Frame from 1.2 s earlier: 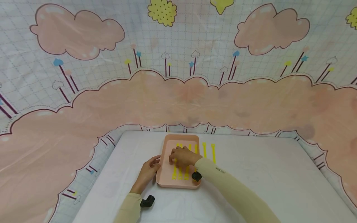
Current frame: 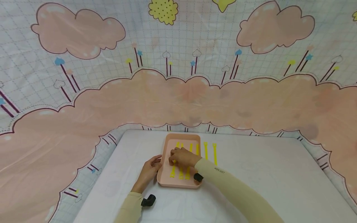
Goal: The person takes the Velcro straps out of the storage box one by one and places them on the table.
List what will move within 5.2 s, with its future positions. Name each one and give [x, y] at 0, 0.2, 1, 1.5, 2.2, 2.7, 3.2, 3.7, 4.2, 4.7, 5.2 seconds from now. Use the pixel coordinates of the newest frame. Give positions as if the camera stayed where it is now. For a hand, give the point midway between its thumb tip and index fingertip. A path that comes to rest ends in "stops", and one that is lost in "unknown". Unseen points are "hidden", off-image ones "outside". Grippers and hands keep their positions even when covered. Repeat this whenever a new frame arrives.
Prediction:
yellow Velcro strap: [175, 161] [175, 161] [175, 161] [173, 159] [171, 154] [170, 151] [172, 148] [175, 146] [180, 151] [184, 149] [192, 151]
right hand: [170, 164] [170, 163] [169, 162] [167, 161] [166, 155] [167, 152] [168, 148] [170, 143] [174, 141] [180, 140] [189, 141]

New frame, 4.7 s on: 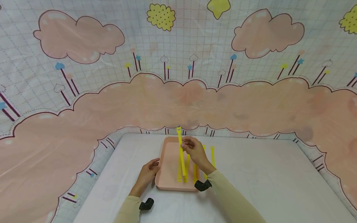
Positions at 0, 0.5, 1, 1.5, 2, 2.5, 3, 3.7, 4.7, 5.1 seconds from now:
yellow Velcro strap: [182, 152] [190, 153] [198, 155] [203, 158] [209, 160] [214, 161] [221, 161] [224, 162] [223, 165] [223, 165]
right hand: [178, 142] [187, 143] [194, 146] [200, 149] [206, 151] [212, 152] [219, 152] [221, 153] [220, 156] [217, 156]

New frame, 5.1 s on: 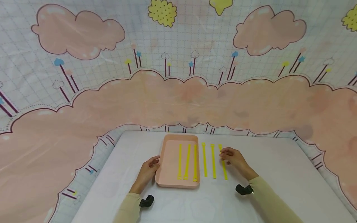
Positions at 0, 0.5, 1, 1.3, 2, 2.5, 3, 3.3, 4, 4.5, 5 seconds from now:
right hand: [217, 153] [210, 154] [202, 155] [198, 155] [186, 153] [179, 155] [174, 158] [173, 158] [173, 162] stops

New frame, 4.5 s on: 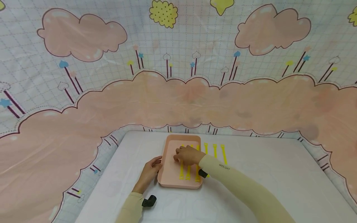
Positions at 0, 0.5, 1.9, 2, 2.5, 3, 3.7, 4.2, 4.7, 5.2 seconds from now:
yellow Velcro strap: [182, 162] [180, 161] [173, 155] [173, 154] [176, 150] [180, 147] [182, 150] [186, 150] [194, 151] [201, 152]
right hand: [177, 162] [175, 162] [171, 156] [171, 155] [172, 150] [175, 146] [178, 144] [183, 144] [190, 144] [198, 146]

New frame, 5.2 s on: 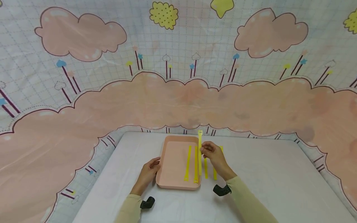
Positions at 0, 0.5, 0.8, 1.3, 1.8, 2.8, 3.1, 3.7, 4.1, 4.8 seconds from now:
yellow Velcro strap: [200, 154] [207, 155] [214, 157] [223, 159] [230, 161] [231, 161] [231, 160] [231, 163] stops
right hand: [197, 147] [204, 148] [210, 149] [220, 150] [228, 152] [228, 155] [228, 156] [228, 157] [229, 156] [223, 157]

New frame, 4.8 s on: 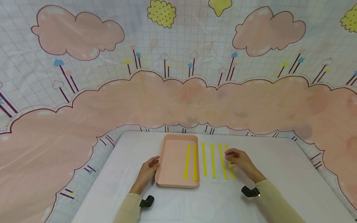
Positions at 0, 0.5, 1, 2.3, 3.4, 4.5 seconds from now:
right hand: [221, 155] [212, 159] [203, 159] [182, 158] [180, 162] [180, 162]

